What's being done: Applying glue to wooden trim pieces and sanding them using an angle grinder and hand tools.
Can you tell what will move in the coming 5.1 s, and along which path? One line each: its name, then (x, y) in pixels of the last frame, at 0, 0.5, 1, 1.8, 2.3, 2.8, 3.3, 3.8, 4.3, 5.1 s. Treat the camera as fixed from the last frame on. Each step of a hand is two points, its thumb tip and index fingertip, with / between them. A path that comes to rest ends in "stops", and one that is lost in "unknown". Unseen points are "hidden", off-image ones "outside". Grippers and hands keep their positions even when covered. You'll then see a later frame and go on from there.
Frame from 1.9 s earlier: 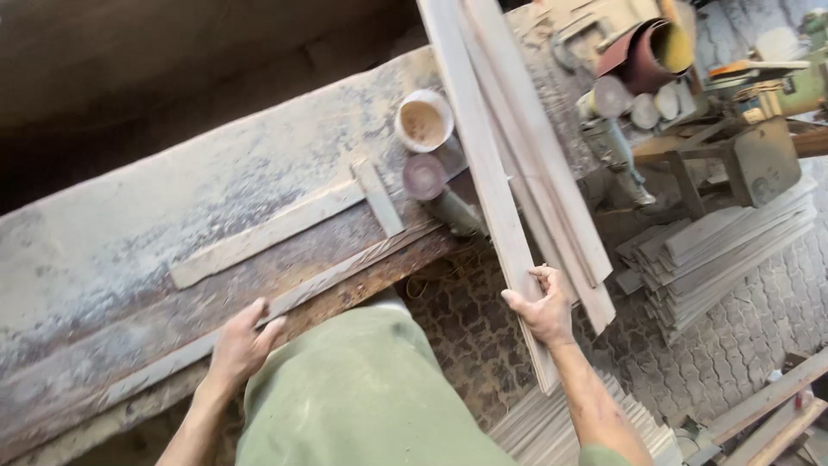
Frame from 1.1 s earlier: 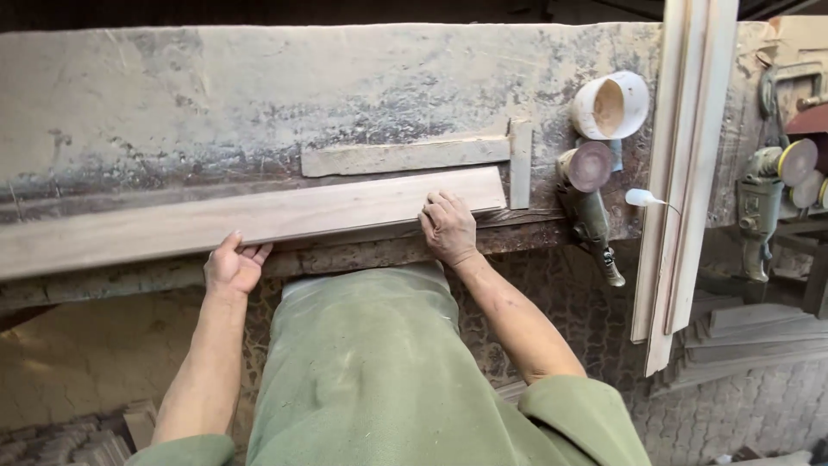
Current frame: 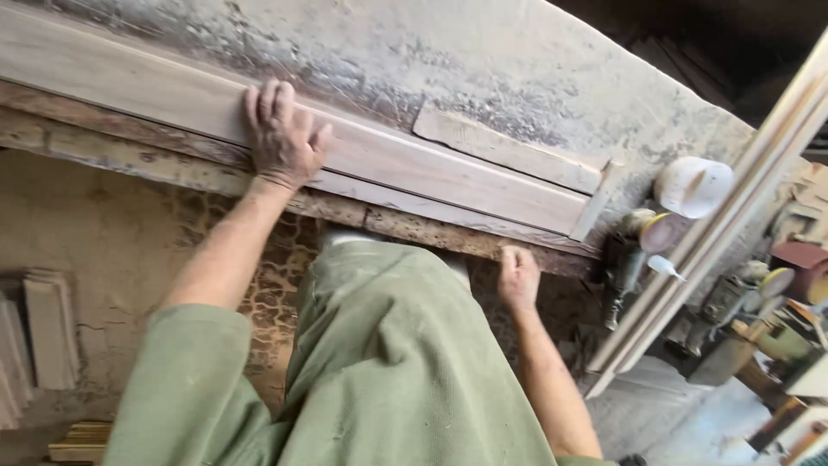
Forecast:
small white glue bottle: (661, 265) (661, 265) (661, 265) (661, 265) (668, 276) (564, 306) (420, 311) (265, 243) (291, 194) (338, 185)
left hand: (324, 118)/(306, 129) (339, 110)/(311, 124) (459, 291)/(452, 276) (374, 272)/(354, 269) (504, 301)/(488, 275) (576, 317)/(572, 317) (430, 316)/(426, 329) (283, 248)/(274, 240) (302, 203)/(291, 197) (341, 189)/(341, 198)
right hand: (507, 252)/(504, 251) (543, 319)/(543, 318) (580, 278)/(622, 263) (661, 273)/(684, 282) (655, 277)/(682, 273) (699, 245)/(690, 240) (723, 194)/(722, 195) (372, 156)/(367, 156) (363, 203)/(400, 138) (462, 228)/(511, 183)

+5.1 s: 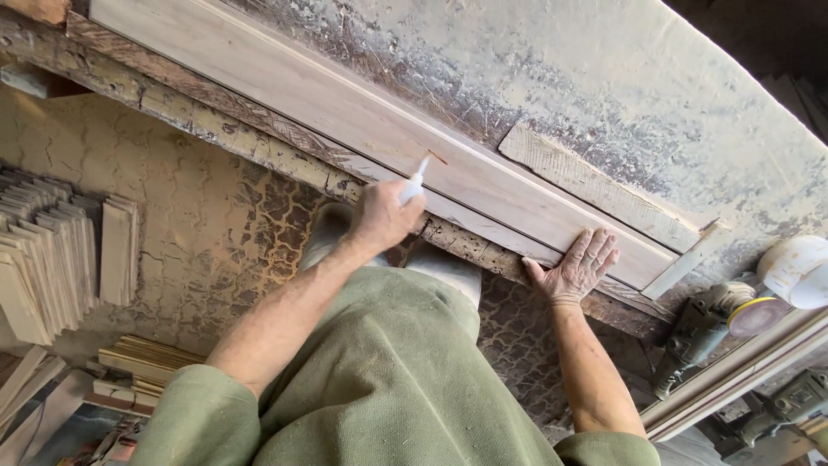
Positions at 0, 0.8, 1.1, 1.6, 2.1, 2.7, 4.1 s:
small white glue bottle: (411, 189) (289, 120) (244, 90) (245, 87) (186, 57) (224, 77) (614, 329)
left hand: (415, 195)/(411, 204) (302, 127)/(307, 139) (259, 97)/(263, 102) (262, 96)/(260, 113) (208, 70)/(210, 83) (243, 90)/(237, 92) (603, 335)/(587, 322)
right hand: (519, 259)/(587, 229) (528, 259)/(587, 230) (533, 257)/(594, 230) (534, 259)/(595, 231) (534, 257)/(595, 227) (512, 244)/(574, 215) (600, 336)/(652, 332)

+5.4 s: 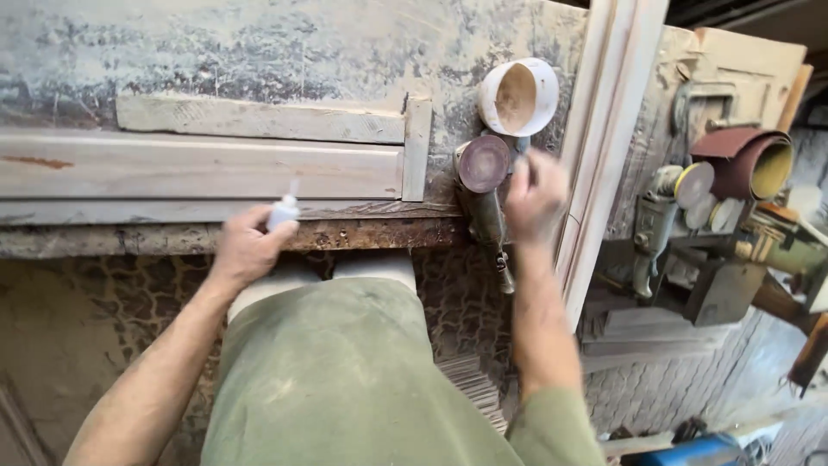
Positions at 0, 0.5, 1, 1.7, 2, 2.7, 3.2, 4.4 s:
small white glue bottle: (283, 214) (299, 236) (282, 242) (230, 269) (247, 265) (363, 223) (377, 217) (356, 214)
left hand: (295, 227)/(288, 217) (309, 244)/(309, 242) (297, 252)/(290, 248) (246, 280)/(238, 274) (263, 277)/(256, 270) (371, 231)/(353, 238) (386, 227)/(371, 237) (370, 222)/(360, 229)
right hand: (524, 158)/(520, 152) (513, 78)/(517, 95) (390, 193)/(394, 190) (326, 218)/(373, 183) (321, 214)/(359, 171) (394, 249)/(421, 218) (405, 252)/(440, 212) (406, 253)/(439, 213)

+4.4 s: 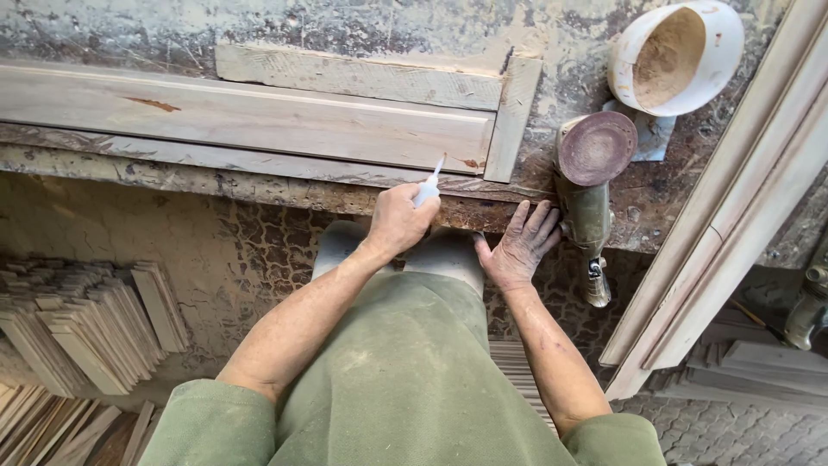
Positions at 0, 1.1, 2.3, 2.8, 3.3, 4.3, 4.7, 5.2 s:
small white glue bottle: (427, 192) (92, 187) (45, 101) (166, 154) (688, 198) (654, 148) stops
angle grinder with sanding disc: (587, 201) (587, 201) (587, 201) (587, 201) (587, 201) (395, 158) (188, 183) (228, 194)
left hand: (441, 202)/(429, 208) (80, 189)/(81, 190) (14, 103)/(25, 100) (114, 168)/(106, 138) (287, 169)/(282, 151) (330, 254)/(332, 227) (217, 313)/(227, 286) (271, 310)/(273, 282)
right hand: (478, 238)/(524, 202) (191, 164)/(186, 89) (330, 217)/(374, 209) (142, 167)/(159, 126) (662, 191)/(711, 190) (329, 200)/(390, 139) (110, 224)/(119, 185) (206, 223)/(192, 185)

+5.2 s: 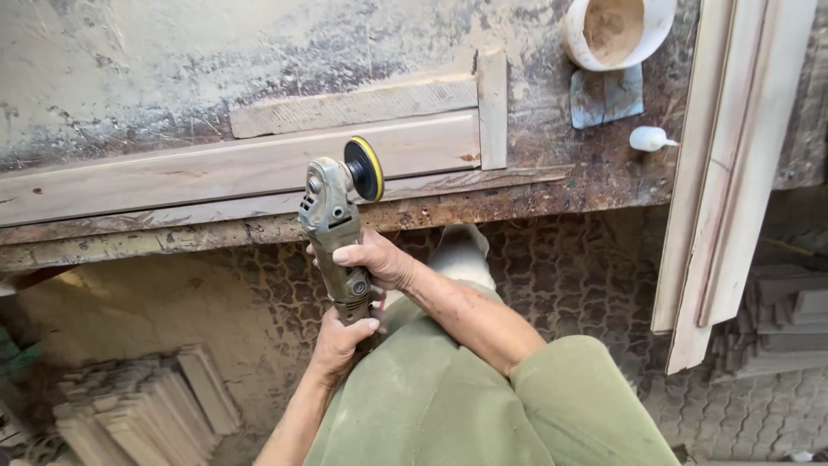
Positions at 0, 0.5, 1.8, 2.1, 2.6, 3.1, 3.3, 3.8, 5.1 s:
angle grinder with sanding disc: (339, 236) (409, 208) (366, 220) (440, 196) (326, 204) (391, 197) (297, 203) (424, 214) (375, 206)
left hand: (382, 319)/(376, 299) (407, 287)/(404, 291) (370, 284)/(388, 309) (425, 266)/(418, 272) (334, 267)/(355, 294) (378, 263)/(377, 280) (310, 277)/(321, 294) (391, 272)/(390, 287) (342, 269)/(345, 282)
right hand: (336, 254)/(320, 231) (389, 234)/(398, 208) (348, 259)/(365, 234) (412, 225)/(422, 212) (303, 242)/(321, 215) (372, 231)/(379, 217) (266, 247)/(277, 221) (410, 232)/(413, 218) (364, 230)/(369, 215)

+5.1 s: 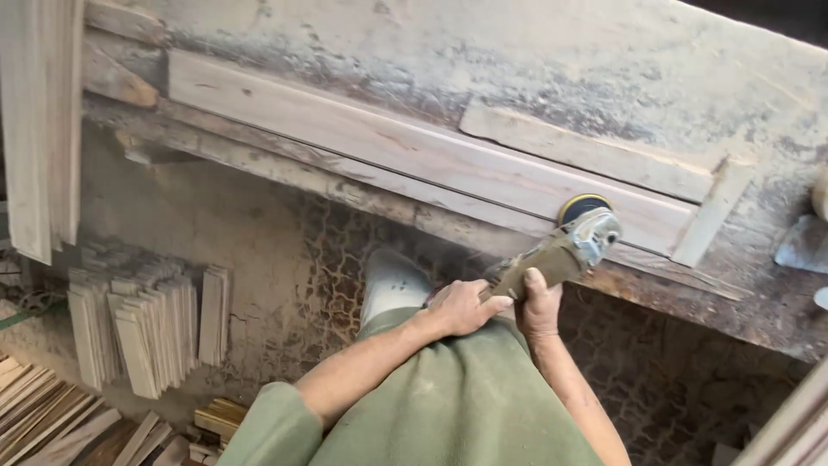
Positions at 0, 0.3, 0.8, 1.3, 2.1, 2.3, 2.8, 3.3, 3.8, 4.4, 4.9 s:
angle grinder with sanding disc: (556, 256) (419, 206) (181, 137) (269, 155) (408, 201) (415, 203) (165, 131) (376, 178) (634, 276) (216, 169) (353, 206)
left hand: (510, 304)/(485, 308) (370, 255)/(369, 266) (173, 200)/(209, 215) (228, 219)/(245, 256) (352, 254)/(347, 266) (350, 244)/(352, 257) (170, 195)/(199, 216) (347, 255)/(336, 274) (572, 326)/(537, 309) (222, 234)/(245, 253) (329, 275)/(333, 291)
right hand: (525, 269)/(530, 254) (390, 232)/(404, 218) (139, 171)/(161, 152) (227, 182)/(246, 170) (366, 209)/(392, 213) (396, 219)/(406, 210) (129, 163)/(163, 152) (331, 206)/(353, 191) (628, 280)/(618, 264) (166, 197)/(190, 176) (304, 236)/(322, 221)

